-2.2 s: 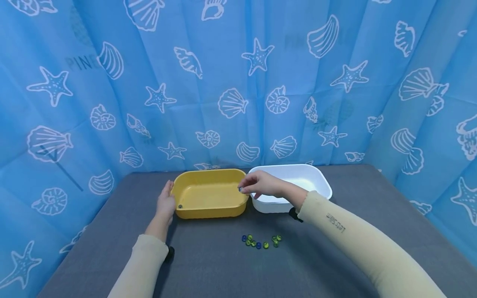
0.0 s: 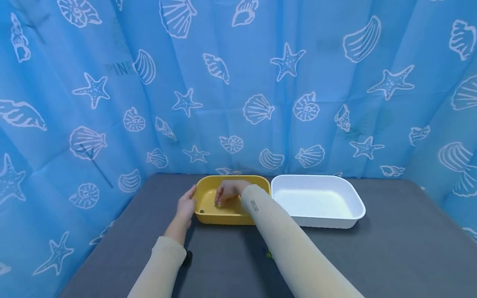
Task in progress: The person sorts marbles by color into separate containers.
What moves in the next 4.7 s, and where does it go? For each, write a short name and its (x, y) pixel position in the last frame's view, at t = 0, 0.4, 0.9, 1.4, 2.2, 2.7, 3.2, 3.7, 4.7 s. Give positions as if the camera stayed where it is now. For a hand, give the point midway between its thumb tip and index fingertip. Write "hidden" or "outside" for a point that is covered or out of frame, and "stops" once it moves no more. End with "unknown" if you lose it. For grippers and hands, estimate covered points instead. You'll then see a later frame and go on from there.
right hand: (222, 205) (225, 207) (234, 195) (246, 197) (274, 237) (283, 254) stops

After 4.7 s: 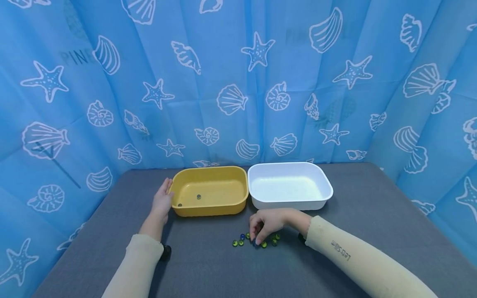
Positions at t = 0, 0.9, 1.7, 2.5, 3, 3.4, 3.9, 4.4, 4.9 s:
blue glass marble: (256, 243) (248, 229) (222, 194) (192, 178) (183, 188) (190, 193) stops
right hand: (259, 242) (254, 227) (229, 194) (203, 177) (193, 189) (197, 197) (199, 194) (210, 183) (223, 194)

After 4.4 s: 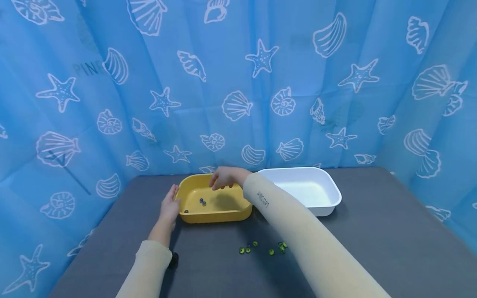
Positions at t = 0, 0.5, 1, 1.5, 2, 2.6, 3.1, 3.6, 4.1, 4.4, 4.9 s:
right hand: (215, 188) (228, 200) (234, 201) (241, 230) (250, 244) (252, 245) (254, 245) (254, 244) (254, 245) (253, 244) (251, 238)

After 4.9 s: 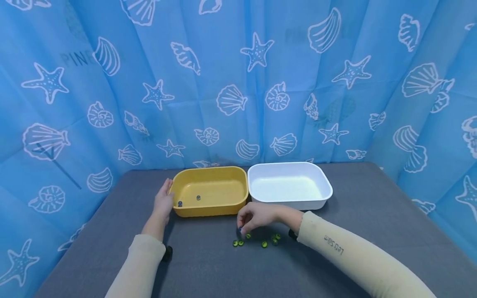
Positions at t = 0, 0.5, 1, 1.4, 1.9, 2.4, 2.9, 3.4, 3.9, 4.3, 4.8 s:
blue glass marble: (240, 230) (237, 219) (234, 209) (230, 198) (226, 192) (220, 187) (209, 179) (200, 177) (195, 178) (193, 189) (195, 190)
right hand: (245, 231) (242, 220) (239, 211) (235, 200) (232, 194) (227, 189) (216, 182) (207, 180) (201, 181) (200, 191) (203, 194)

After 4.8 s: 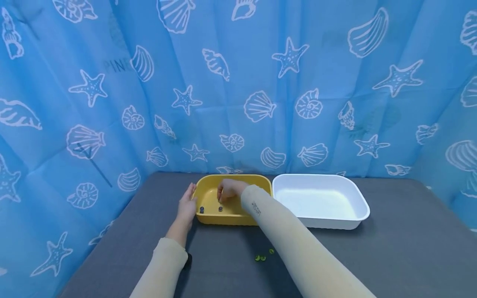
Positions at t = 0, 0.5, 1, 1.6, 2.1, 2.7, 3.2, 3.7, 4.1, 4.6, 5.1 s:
left hand: (197, 189) (198, 190) (197, 190) (197, 191) (196, 190) (190, 189) (209, 206) (239, 237) (251, 250) (260, 258) (264, 260)
right hand: (225, 201) (237, 188) (251, 186) (276, 192) (305, 190) (347, 183) (374, 186) (370, 192) stops

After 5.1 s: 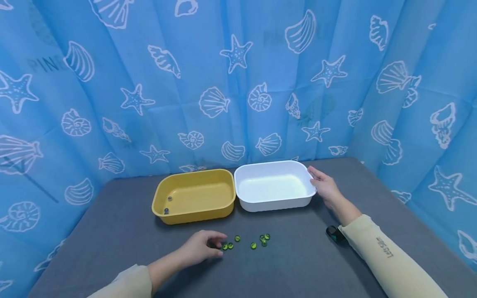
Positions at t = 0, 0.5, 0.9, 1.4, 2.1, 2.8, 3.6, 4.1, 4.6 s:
green glass marble: (224, 247) (225, 246) (225, 244) (224, 244) (229, 224) (246, 200) (255, 180) (265, 180) (272, 188)
left hand: (230, 247) (232, 249) (232, 248) (232, 247) (237, 226) (252, 203) (262, 182) (272, 182) (279, 191)

